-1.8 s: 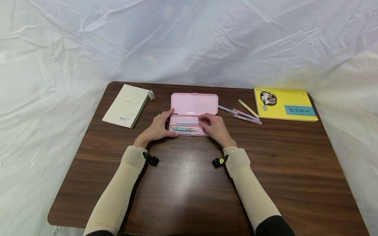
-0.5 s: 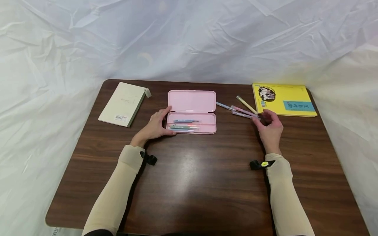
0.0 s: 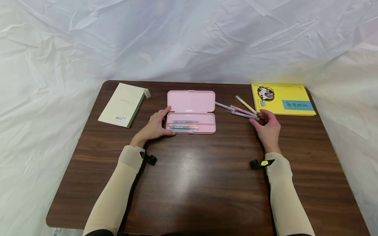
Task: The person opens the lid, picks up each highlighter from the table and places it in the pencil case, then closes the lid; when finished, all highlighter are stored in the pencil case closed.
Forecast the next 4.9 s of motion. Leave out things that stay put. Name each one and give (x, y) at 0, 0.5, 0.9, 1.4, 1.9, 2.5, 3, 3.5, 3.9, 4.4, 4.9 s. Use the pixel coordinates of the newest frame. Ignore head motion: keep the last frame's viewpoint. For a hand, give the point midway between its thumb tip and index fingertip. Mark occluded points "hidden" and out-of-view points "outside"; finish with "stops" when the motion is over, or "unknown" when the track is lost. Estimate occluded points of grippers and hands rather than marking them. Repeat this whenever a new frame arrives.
purple highlighter: (245, 115) (245, 116) (245, 117) (243, 117) (238, 117) (206, 114) (191, 116) (187, 118) stops
right hand: (258, 114) (258, 116) (256, 118) (254, 119) (250, 117) (217, 114) (200, 114) (196, 116) (196, 116) (196, 117) (203, 113)

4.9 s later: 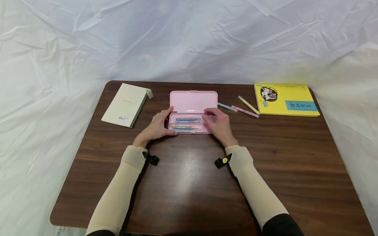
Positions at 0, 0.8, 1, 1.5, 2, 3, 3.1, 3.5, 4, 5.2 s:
blue highlighter: (229, 108) (229, 108) (229, 108) (229, 108) (229, 109) (233, 102) (232, 101) (220, 106) (199, 111) (190, 115)
right hand: (205, 114) (237, 108) (238, 107) (235, 109) (234, 109) (244, 105) (244, 105) (232, 108) (211, 111) (200, 113)

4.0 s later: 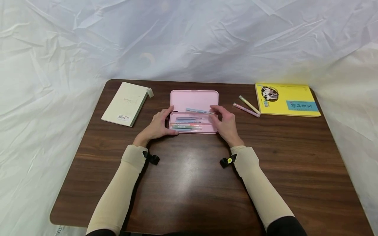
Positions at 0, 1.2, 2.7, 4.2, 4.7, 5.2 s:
blue highlighter: (200, 111) (191, 115) stops
right hand: (212, 111) (201, 112) (235, 110) (255, 113) stops

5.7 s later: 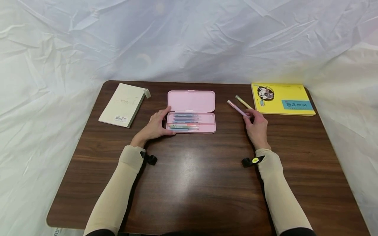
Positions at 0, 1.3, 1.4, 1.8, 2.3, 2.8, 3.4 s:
pink highlighter: (238, 109) (188, 117) stops
right hand: (248, 113) (198, 115) (197, 116) (195, 117) (196, 117) (203, 111) (241, 105)

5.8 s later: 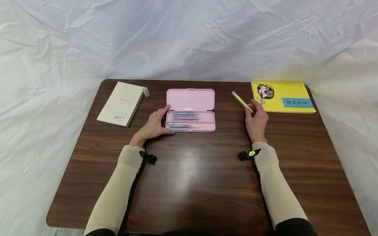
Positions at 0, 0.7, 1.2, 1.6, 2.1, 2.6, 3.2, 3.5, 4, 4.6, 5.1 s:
pink pencil case: (191, 111) (191, 111) (191, 111) (191, 111) (191, 111) (191, 111) (191, 111) (191, 111) (190, 110) (190, 114) (190, 119)
yellow highlighter: (243, 102) (216, 108) (195, 111) (189, 113) (189, 113) (188, 114) (188, 113) (188, 113) (188, 113) (188, 113) hidden
right hand: (251, 103) (223, 106) (202, 109) (196, 111) (195, 112) (195, 112) (200, 108) (212, 94) (212, 91) (214, 100) (214, 120)

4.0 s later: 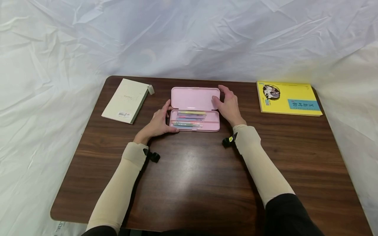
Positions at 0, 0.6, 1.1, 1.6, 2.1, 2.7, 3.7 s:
pink pencil case: (195, 109) (195, 113) (194, 119) stops
right hand: (217, 90) (219, 100) (218, 120) (217, 122) stops

